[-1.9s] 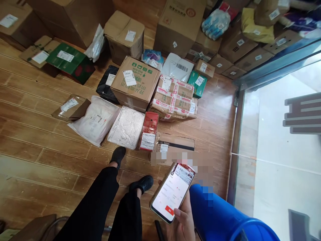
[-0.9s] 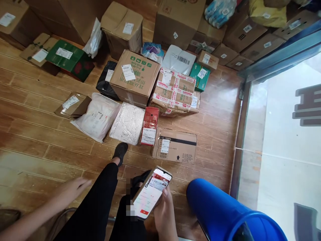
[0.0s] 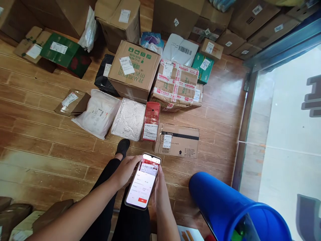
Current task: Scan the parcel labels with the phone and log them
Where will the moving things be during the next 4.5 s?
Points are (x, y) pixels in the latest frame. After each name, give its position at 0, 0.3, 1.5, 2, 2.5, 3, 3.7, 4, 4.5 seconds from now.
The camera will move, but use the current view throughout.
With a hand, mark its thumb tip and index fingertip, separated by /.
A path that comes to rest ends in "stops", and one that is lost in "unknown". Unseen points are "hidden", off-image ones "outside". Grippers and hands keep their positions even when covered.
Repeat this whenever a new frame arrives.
left hand: (144, 155)/(144, 167) (148, 158)/(140, 169) (130, 197)/(144, 164) (131, 194)/(143, 164) (130, 196)/(143, 160) (131, 195)/(140, 160) (137, 198)/(149, 174) (132, 191)/(138, 162) (131, 190)/(138, 160)
right hand: (159, 163)/(146, 161) (158, 163)/(147, 162) (136, 203)/(154, 164) (136, 197)/(155, 162) (156, 171)/(150, 168) (158, 170)/(150, 170) (155, 162)/(156, 163) (150, 173)/(150, 165) (146, 177)/(149, 165)

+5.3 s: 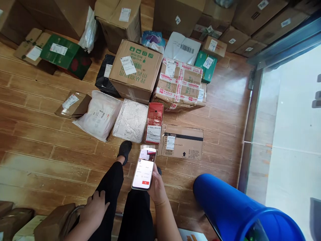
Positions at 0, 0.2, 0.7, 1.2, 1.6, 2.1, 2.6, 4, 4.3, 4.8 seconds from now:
smartphone: (144, 169) (146, 163) (150, 153) (151, 153) (150, 154) (149, 153) (149, 153) (148, 155) (151, 160) (151, 155)
left hand: (104, 201)/(103, 196) (104, 197)/(106, 199) (114, 202)/(117, 206) (116, 197)/(115, 204) (116, 197)/(115, 204) (115, 197)/(115, 203) stops
right hand: (153, 170)/(149, 162) (153, 163)/(150, 155) (162, 151)/(155, 145) (160, 152)/(155, 146) (144, 166)/(152, 148) (143, 165)/(152, 146) (143, 165)/(151, 146) (143, 168)/(152, 147) (148, 173)/(156, 151) (144, 169)/(153, 148)

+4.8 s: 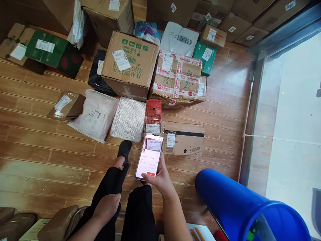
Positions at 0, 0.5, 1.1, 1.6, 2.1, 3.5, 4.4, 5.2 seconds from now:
smartphone: (149, 157) (149, 157) (149, 157) (149, 157) (150, 157) (153, 156) (160, 164) (165, 179)
left hand: (119, 200)/(116, 204) (117, 199)/(115, 205) (119, 200)/(115, 205) (118, 200)/(115, 205) (118, 200)/(115, 205) (119, 198)/(116, 203) (126, 189)/(122, 195) (158, 176)/(157, 167)
right hand: (142, 174)/(152, 149) (142, 174)/(153, 148) (142, 174)/(152, 149) (142, 174)/(152, 149) (143, 173)/(153, 148) (151, 170)/(157, 147) (159, 174)/(164, 156) (167, 180)/(169, 169)

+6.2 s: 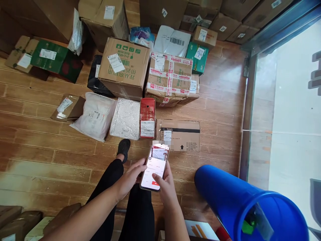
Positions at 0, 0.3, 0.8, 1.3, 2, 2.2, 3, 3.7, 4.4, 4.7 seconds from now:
left hand: (148, 164)/(152, 158) (149, 167)/(153, 158) (146, 174)/(152, 161) (139, 176)/(149, 157) (138, 178)/(144, 154) (139, 180)/(143, 155) (142, 184)/(148, 155) (141, 182)/(147, 156) stops
right hand: (152, 172)/(159, 157) (157, 169)/(160, 156) (155, 169)/(157, 157) (148, 176)/(154, 158) (146, 176)/(152, 159) (142, 180)/(152, 158) (153, 170)/(153, 160) (154, 175)/(151, 160) (151, 173)/(151, 159) (150, 168)/(152, 158)

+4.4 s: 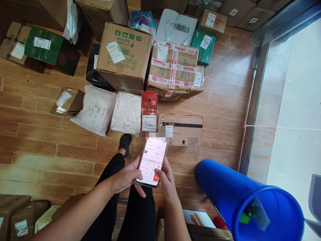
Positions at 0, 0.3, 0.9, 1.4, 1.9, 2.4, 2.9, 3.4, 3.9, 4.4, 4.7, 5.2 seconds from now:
smartphone: (151, 161) (151, 161) (152, 158) (152, 156) (153, 155) (152, 154) (151, 154) (151, 156) (153, 160) (154, 166) (157, 176) hidden
left hand: (143, 177)/(150, 153) (144, 177)/(151, 151) (148, 175)/(152, 150) (146, 172)/(152, 150) (146, 171)/(151, 147) (145, 171)/(151, 146) (144, 170)/(151, 146) (143, 173)/(150, 148) (142, 178)/(152, 154) (144, 184)/(152, 162) (145, 199)/(155, 164) unknown
right hand: (153, 168)/(154, 155) (153, 164)/(154, 153) (152, 165)/(156, 150) (154, 162)/(156, 148) (158, 160)/(156, 147) (154, 160)/(155, 148) (153, 161)/(154, 147) (154, 166)/(153, 148) (158, 150)/(159, 146) (166, 152)/(164, 150) (171, 158)/(167, 158) unknown

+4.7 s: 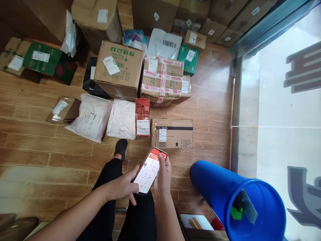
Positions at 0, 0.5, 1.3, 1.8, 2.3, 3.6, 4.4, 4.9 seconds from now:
smartphone: (149, 171) outside hidden hidden hidden hidden hidden hidden
right hand: (161, 154)/(158, 155) outside unknown

